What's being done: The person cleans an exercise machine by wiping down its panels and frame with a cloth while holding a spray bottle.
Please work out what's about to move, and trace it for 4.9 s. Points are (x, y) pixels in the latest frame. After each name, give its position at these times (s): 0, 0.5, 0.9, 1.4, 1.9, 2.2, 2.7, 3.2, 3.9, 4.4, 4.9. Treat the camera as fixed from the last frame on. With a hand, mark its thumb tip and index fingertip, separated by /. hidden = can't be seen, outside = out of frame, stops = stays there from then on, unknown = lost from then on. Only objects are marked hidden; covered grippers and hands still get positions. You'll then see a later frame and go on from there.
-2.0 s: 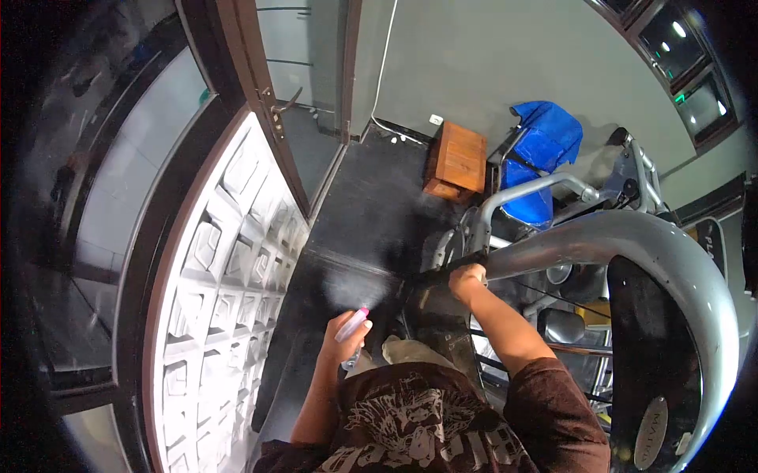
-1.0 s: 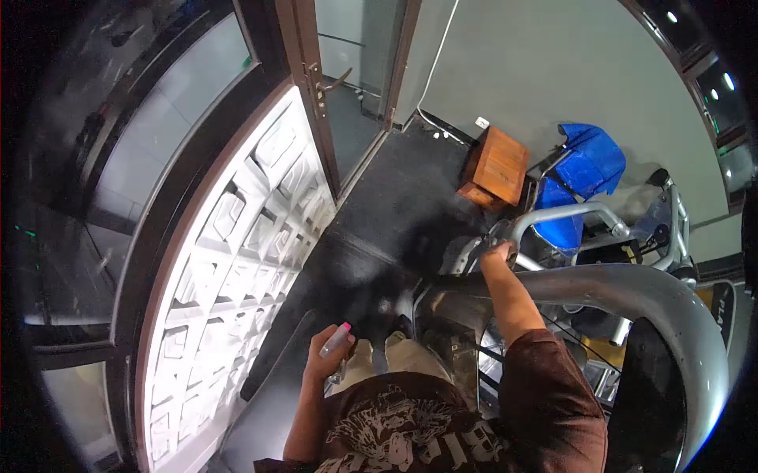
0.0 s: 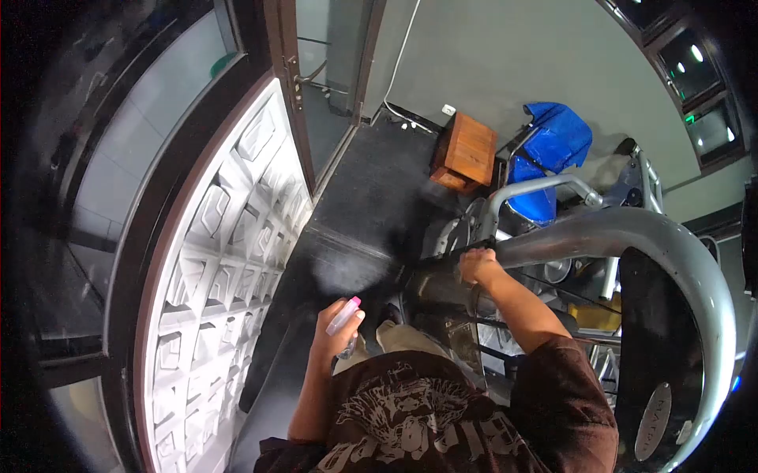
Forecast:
clear spray bottle with pink nozzle: (343, 325) (341, 331) (344, 336) (343, 334) (350, 335) (346, 330) (357, 323) (358, 326) (374, 339) (397, 350) (347, 358)
beige cleaning cloth: (476, 276) (471, 304) (479, 258) (456, 299) (467, 329) (461, 271) (466, 337) (460, 331) (486, 309) (488, 306) (485, 284)
left hand: (362, 313)/(357, 318) (359, 319)/(355, 323) (361, 324)/(358, 328) (362, 324)/(358, 328) (370, 328)/(365, 331) (367, 323)/(361, 326) (379, 317)/(373, 319) (379, 322)/(376, 322) (394, 337)/(391, 337) (415, 350)/(411, 350) (367, 353)/(362, 354)
right hand: (468, 270)/(469, 266) (459, 305)/(463, 305) (479, 265)/(480, 261) (466, 310)/(470, 298) (462, 330)/(466, 317) (475, 287)/(474, 282) (470, 348)/(469, 344) (465, 339)/(464, 336) (484, 307)/(481, 298) (491, 305)/(493, 294) (490, 269)/(486, 266)

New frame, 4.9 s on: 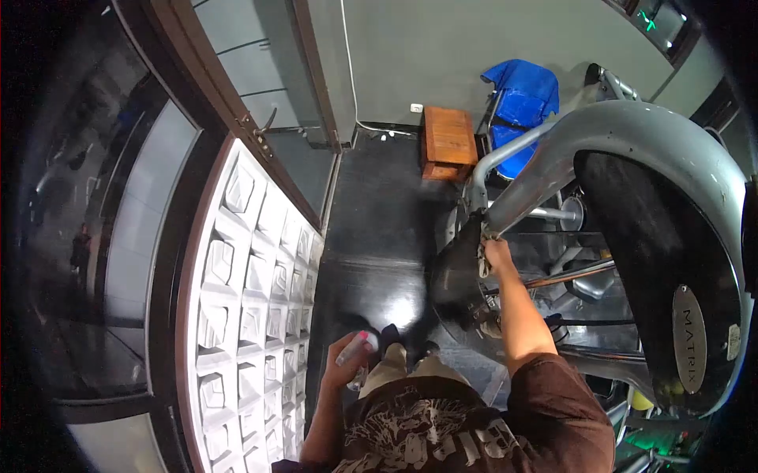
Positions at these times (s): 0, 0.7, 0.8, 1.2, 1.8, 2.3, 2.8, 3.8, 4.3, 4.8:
clear spray bottle with pink nozzle: (353, 354) (401, 337) (396, 337) (365, 347) (372, 349) (422, 369) (441, 395) (527, 398) (498, 379) (436, 372)
beige cleaning cloth: (484, 254) (506, 323) (506, 325) (488, 251) (488, 285) (505, 320) (524, 354) (538, 368) (595, 291) (530, 294)
left hand: (370, 345)/(367, 348) (419, 334)/(415, 336) (415, 333)/(410, 337) (381, 339)/(378, 344) (389, 343)/(384, 349) (441, 362)/(435, 366) (460, 388)/(453, 393) (555, 382)/(550, 382) (525, 370)/(525, 362) (462, 365)/(458, 366)
right hand: (485, 239)/(481, 237) (508, 322)/(508, 319) (508, 324)/(508, 321) (487, 241)/(487, 235) (481, 276)/(485, 274) (504, 323)/(505, 316) (525, 357)/(520, 351) (534, 368)/(534, 352) (591, 295)/(607, 281) (530, 318)/(533, 291)

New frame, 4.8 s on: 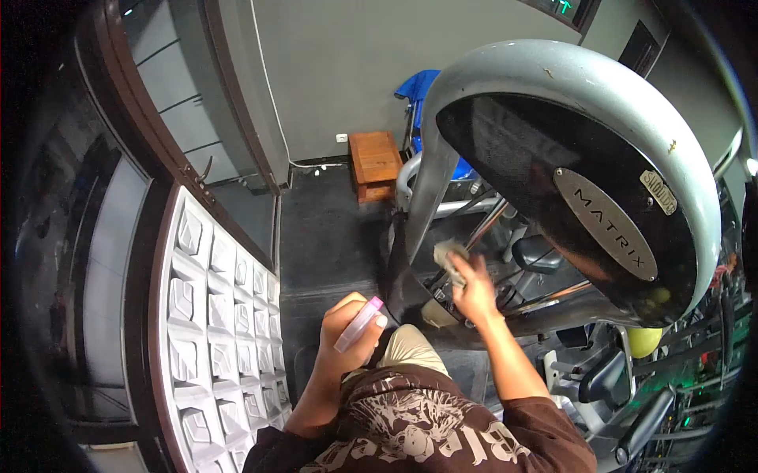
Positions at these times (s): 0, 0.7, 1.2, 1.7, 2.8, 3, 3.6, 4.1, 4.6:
beige cleaning cloth: (450, 259) (509, 230) (497, 223) (495, 216) (486, 225) (497, 220) stops
right hand: (460, 282)/(451, 254) (506, 239)/(512, 207) (501, 233)/(505, 197) (501, 238)/(502, 208) (486, 243)/(489, 216) (496, 237)/(502, 207) (505, 233)/(507, 201) (501, 233)/(506, 203) (496, 231)/(506, 204)

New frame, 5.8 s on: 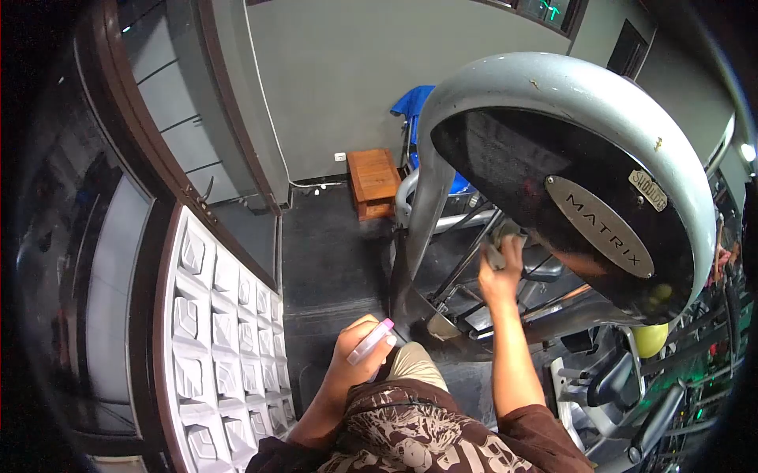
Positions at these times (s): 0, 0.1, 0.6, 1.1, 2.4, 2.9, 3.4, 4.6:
clear spray bottle with pink nozzle: (372, 345) (371, 345) (376, 342) (367, 344) (351, 345) (357, 346) (368, 345) (382, 346)
beige cleaning cloth: (499, 246) (486, 256) (484, 257) (457, 262) (440, 289) (447, 300) (487, 261) (466, 275)
left hand: (389, 338)/(386, 344) (390, 336)/(387, 341) (394, 333)/(392, 338) (384, 335)/(381, 336) (369, 335)/(368, 339) (374, 336)/(373, 341) (385, 335)/(381, 340) (399, 337)/(395, 343)
right hand: (486, 249)/(498, 237) (475, 259)/(485, 246) (471, 255)/(486, 243) (464, 277)/(464, 256) (446, 300)/(441, 278) (453, 307)/(448, 287) (477, 253)/(483, 241) (457, 277)/(470, 268)

